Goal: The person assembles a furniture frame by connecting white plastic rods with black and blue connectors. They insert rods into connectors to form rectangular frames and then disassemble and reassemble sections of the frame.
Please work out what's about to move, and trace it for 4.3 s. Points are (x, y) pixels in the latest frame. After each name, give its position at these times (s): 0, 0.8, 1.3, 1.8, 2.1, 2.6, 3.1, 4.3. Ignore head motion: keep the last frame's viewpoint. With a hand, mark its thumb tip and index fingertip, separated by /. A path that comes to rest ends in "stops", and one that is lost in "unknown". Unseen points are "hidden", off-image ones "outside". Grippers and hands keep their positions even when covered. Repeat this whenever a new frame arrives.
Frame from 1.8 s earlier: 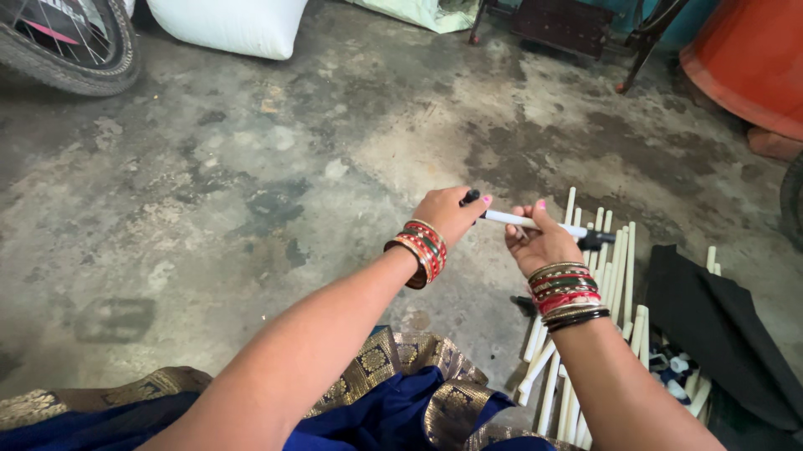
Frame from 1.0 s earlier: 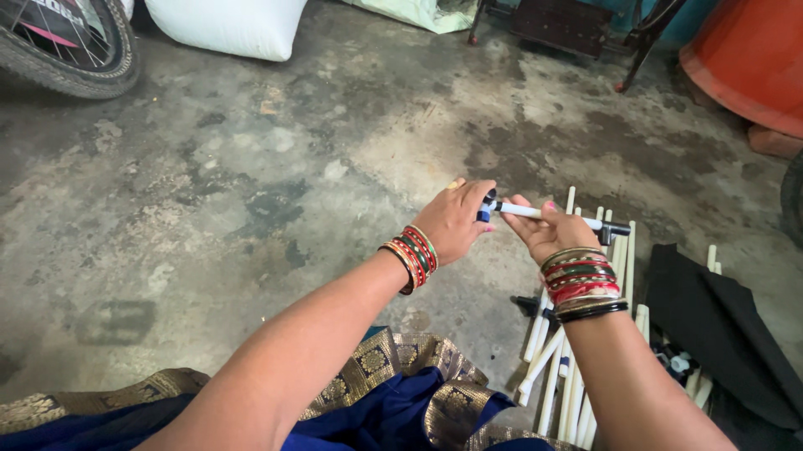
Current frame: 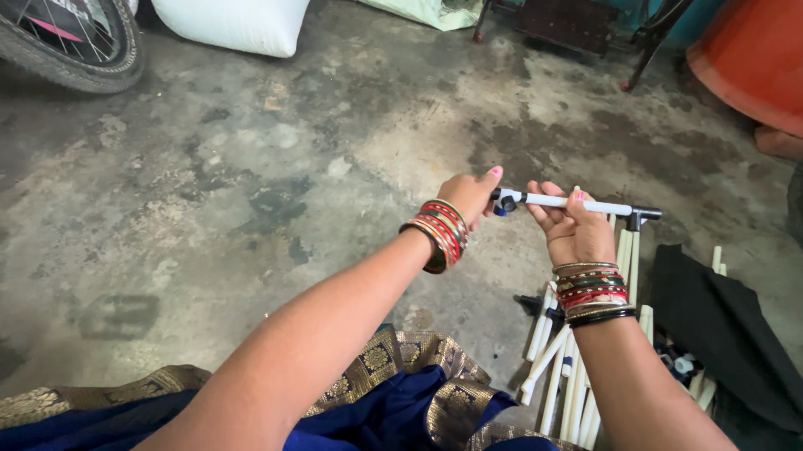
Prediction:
short white rod with dark band: (572, 203) (581, 206) (575, 206) (572, 206) (533, 209) (465, 182) (522, 183) (427, 192)
blue, white and black connector: (504, 200) (516, 185) (463, 158) (485, 205) (505, 220) (444, 178) (447, 194) (481, 217)
black plastic connector: (641, 217) (648, 229) (639, 232) (631, 240) (596, 232) (517, 215) (555, 235) (490, 197)
left hand: (497, 176)/(485, 213) (501, 194)/(499, 174) (450, 155)/(456, 165) (481, 181)/(477, 193) (502, 197)/(506, 191) (441, 157)/(442, 169) (440, 180)/(440, 172) (472, 202)/(461, 192)
right hand: (576, 192)/(571, 193) (582, 194)/(578, 193) (581, 199)/(579, 192) (579, 200)/(576, 192) (543, 196)/(531, 199) (552, 218)/(531, 221) (566, 221)/(559, 227) (484, 224)/(484, 215)

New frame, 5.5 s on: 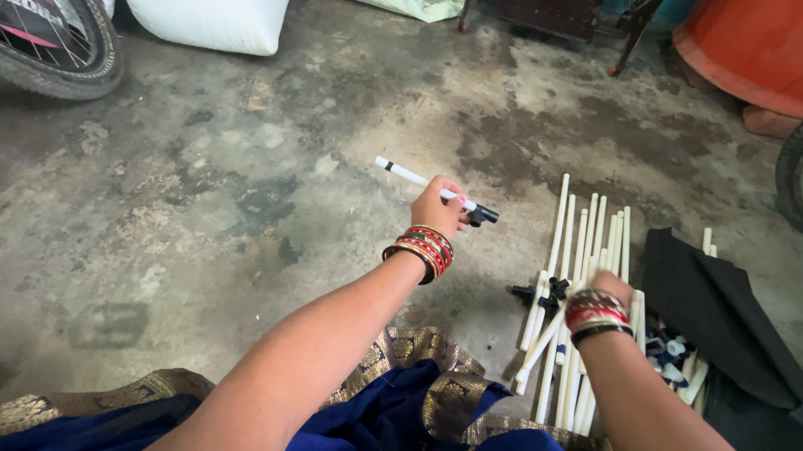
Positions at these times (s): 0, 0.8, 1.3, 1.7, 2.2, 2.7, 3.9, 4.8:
short white rod with dark band: (425, 183) (436, 191) (448, 212) (441, 192) (444, 213) (439, 202) (441, 204) (438, 213)
black plastic connector: (482, 215) (490, 226) (507, 213) (509, 201) (506, 212) (505, 213) (514, 205) (508, 214)
left hand: (462, 196)/(459, 192) (468, 211)/(468, 209) (471, 210)/(473, 214) (476, 204)/(476, 201) (470, 214)/(472, 226) (471, 212)/(470, 207) (474, 208)/(475, 204) (470, 219)/(473, 214)
right hand: (592, 252)/(582, 259) (496, 215)/(490, 221) (491, 218)/(493, 203) (527, 193)/(509, 204) (500, 223)/(498, 202) (510, 204)/(499, 200) (509, 215)/(507, 180) (513, 202)/(501, 206)

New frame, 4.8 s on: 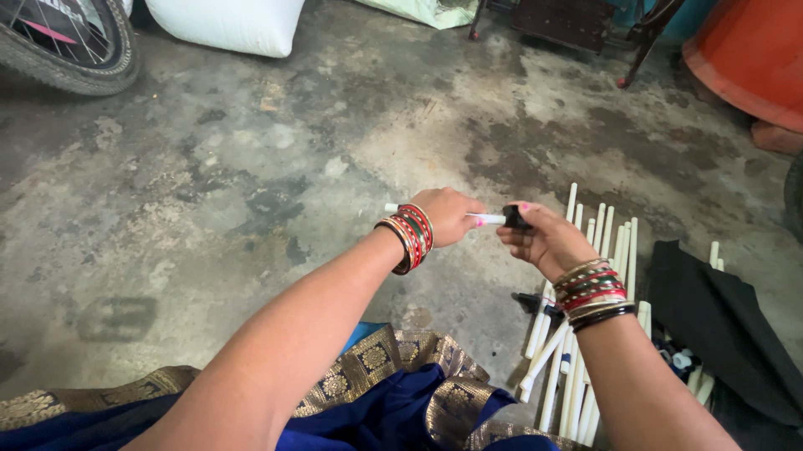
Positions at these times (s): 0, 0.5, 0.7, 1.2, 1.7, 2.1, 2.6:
short white rod with dark band: (445, 214) (441, 218) (440, 227) (448, 230) (470, 233) (609, 307) (599, 312)
black plastic connector: (516, 217) (540, 227) (568, 276) (562, 297) (567, 290) stops
left hand: (478, 221)/(481, 217) (461, 223)/(465, 216) (451, 232)/(468, 219) (462, 232)/(476, 221) (480, 243)/(486, 242) (469, 237)/(479, 223) (470, 242)/(478, 229)
right hand: (521, 205)/(509, 209) (545, 223)/(543, 208) (562, 274)/(572, 264) (553, 308)/(571, 291) (504, 247)/(506, 245) (602, 316)/(603, 317) (625, 339)/(641, 335)

